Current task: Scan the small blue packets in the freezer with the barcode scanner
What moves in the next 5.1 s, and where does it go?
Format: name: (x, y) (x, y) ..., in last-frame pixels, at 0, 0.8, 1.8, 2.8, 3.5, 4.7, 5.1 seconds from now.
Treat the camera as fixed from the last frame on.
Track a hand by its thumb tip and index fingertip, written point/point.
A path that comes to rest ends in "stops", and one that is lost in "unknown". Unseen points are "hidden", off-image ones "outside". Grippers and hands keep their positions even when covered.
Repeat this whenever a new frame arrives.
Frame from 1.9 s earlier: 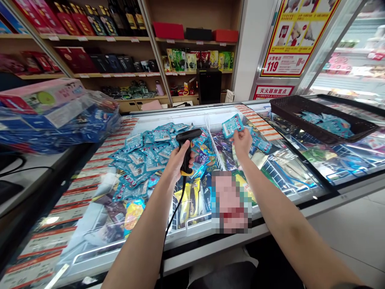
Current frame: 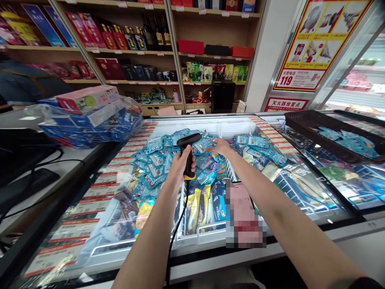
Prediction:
black and yellow barcode scanner: (188, 149) (195, 151) (206, 153) (209, 154) (202, 153) (198, 151) (201, 152)
small blue packet: (207, 144) (217, 146) (236, 141) (239, 141) (255, 140) (251, 140) (251, 140)
small blue packet: hidden hidden hidden hidden (222, 152) (221, 152) (232, 144)
left hand: (192, 146)/(194, 151) (199, 148)/(200, 154) (210, 151)/(210, 160) (213, 153)/(213, 159) (207, 150)/(207, 155) (202, 148)/(203, 155) (205, 149)/(205, 156)
right hand: (207, 150)/(212, 145) (216, 145)/(224, 144) (240, 144)/(245, 146) (244, 143)/(249, 143) (260, 143)/(262, 137) (224, 153)/(230, 150) (234, 147)/(239, 144)

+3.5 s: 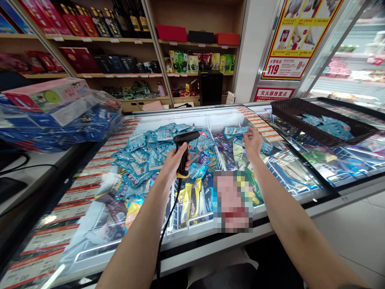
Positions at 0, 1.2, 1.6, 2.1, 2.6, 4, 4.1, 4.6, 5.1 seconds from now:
black and yellow barcode scanner: (185, 147) (180, 145) (183, 146) (190, 147) (192, 148) (177, 145) (173, 144) (169, 145) (168, 144)
small blue packet: (205, 144) (206, 145) (216, 136) (218, 134) (217, 133) (230, 138) stops
left hand: (188, 143)/(191, 149) (183, 142)/(187, 149) (187, 143)/(189, 150) (195, 146)/(193, 156) (195, 147)/(195, 154) (181, 142)/(183, 148) (176, 141)/(179, 148) (174, 141)/(176, 148) (172, 141)/(175, 149)
right hand: (245, 133)/(248, 128) (210, 146)/(217, 143) (220, 139)/(225, 136) (223, 137)/(226, 136) (223, 136)/(227, 135) (234, 144)/(237, 140) (234, 143)/(237, 140) (216, 146)/(214, 140) (200, 147)/(197, 148)

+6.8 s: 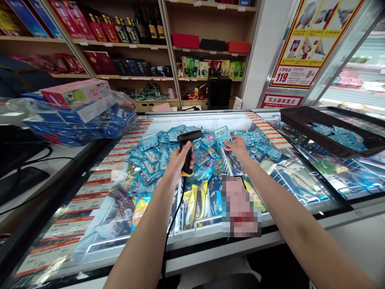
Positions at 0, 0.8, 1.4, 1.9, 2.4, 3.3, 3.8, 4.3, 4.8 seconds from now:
black and yellow barcode scanner: (188, 145) (202, 149) (204, 148) (207, 147) (202, 146) (184, 150) (183, 148) (185, 148) (187, 149)
small blue packet: hidden (229, 137) (228, 138) (229, 139) (244, 134) (241, 147) (241, 147) hidden hidden
small blue packet: hidden hidden hidden hidden hidden hidden hidden (218, 154) (225, 144)
left hand: (193, 142)/(195, 149) (204, 147)/(204, 155) (207, 147)/(206, 157) (210, 146)/(209, 154) (205, 144)/(206, 150) (184, 147)/(189, 153) (184, 145)/(190, 150) (187, 146)/(191, 151) (189, 146)/(193, 152)

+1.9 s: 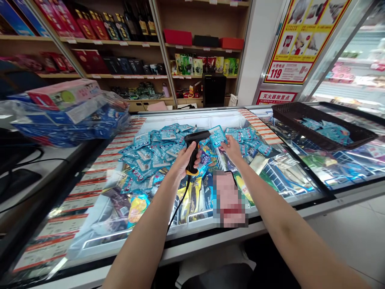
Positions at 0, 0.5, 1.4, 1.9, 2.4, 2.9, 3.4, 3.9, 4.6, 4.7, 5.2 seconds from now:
black and yellow barcode scanner: (195, 144) (190, 144) (173, 148) (172, 147) (175, 147) (176, 147) (187, 150) (190, 152) (176, 147) (174, 147) (167, 147)
small blue packet: (217, 136) (231, 131) (227, 143) (227, 143) hidden hidden hidden hidden hidden hidden hidden
small blue packet: hidden hidden hidden hidden (207, 151) (212, 142) (214, 138) (214, 139) (228, 137) stops
left hand: (198, 143)/(198, 152) (192, 142)/(196, 148) (173, 146)/(179, 151) (173, 144)/(180, 148) (175, 144)/(181, 149) (177, 145)/(182, 150) (188, 149)/(191, 156) (192, 151)/(194, 157) (178, 145)/(183, 151) (175, 144)/(180, 151) (168, 144)/(174, 150)
right hand: (223, 143)/(223, 136) (232, 139)/(235, 130) (214, 147)/(210, 141) (202, 154)/(198, 156) (209, 154)/(213, 143) (217, 143)/(221, 146) (219, 140)/(224, 145) (220, 141)/(223, 145) (234, 139)/(239, 134) (236, 139)/(241, 132) (226, 146)/(226, 145)

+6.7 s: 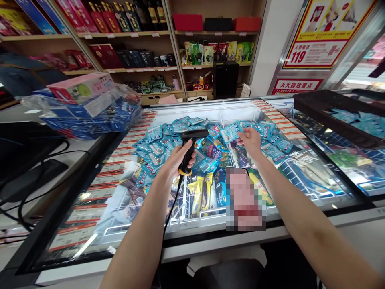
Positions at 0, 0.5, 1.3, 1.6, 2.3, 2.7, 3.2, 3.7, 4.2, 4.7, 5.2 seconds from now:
black and yellow barcode scanner: (191, 143) (199, 146) (200, 146) (201, 147) (195, 144) (189, 143) (178, 141) (176, 141) (182, 143) (191, 145) (205, 150)
small blue packet: (230, 132) (230, 132) (230, 133) (230, 133) (246, 131) (248, 135) (248, 135) (248, 135) (248, 135) hidden hidden
small blue packet: hidden hidden hidden hidden hidden hidden hidden hidden (214, 152) (237, 137) (236, 137)
left hand: (193, 141)/(193, 152) (201, 146)/(201, 155) (203, 145)/(201, 154) (204, 146)/(202, 155) (197, 142)/(197, 151) (191, 140)/(193, 148) (180, 137)/(185, 144) (177, 136)/(183, 144) (184, 139)/(188, 146) (193, 142)/(196, 149) (207, 149)/(204, 157)
right hand: (238, 131)/(240, 129) (237, 133)/(239, 131) (236, 133)/(239, 131) (236, 133)/(239, 131) (253, 130)/(253, 127) (243, 135)/(250, 129) (225, 141)/(221, 138) unknown

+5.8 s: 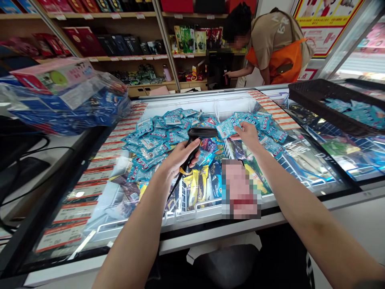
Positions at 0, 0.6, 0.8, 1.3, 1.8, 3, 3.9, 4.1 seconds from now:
black and yellow barcode scanner: (198, 141) (195, 140) (179, 135) (167, 133) (163, 131) (171, 134) (193, 139) (195, 140)
small blue packet: (227, 127) (232, 125) (239, 124) (239, 124) (239, 124) (239, 124) hidden hidden
small blue packet: hidden hidden hidden (207, 125) (207, 125) (210, 129) (227, 124) (226, 125)
left hand: (201, 141)/(198, 149) (197, 139)/(196, 147) (182, 132)/(186, 139) (167, 127)/(174, 135) (163, 125)/(171, 133) (175, 130)/(179, 137) (195, 138)/(194, 149) (198, 140)/(194, 150)
right hand: (232, 127)/(239, 129) (236, 124)/(239, 122) (244, 122)/(248, 118) (233, 131)/(231, 129) (211, 138)/(206, 130) (212, 139)/(216, 130) (229, 126)/(235, 128) (228, 127)/(233, 128)

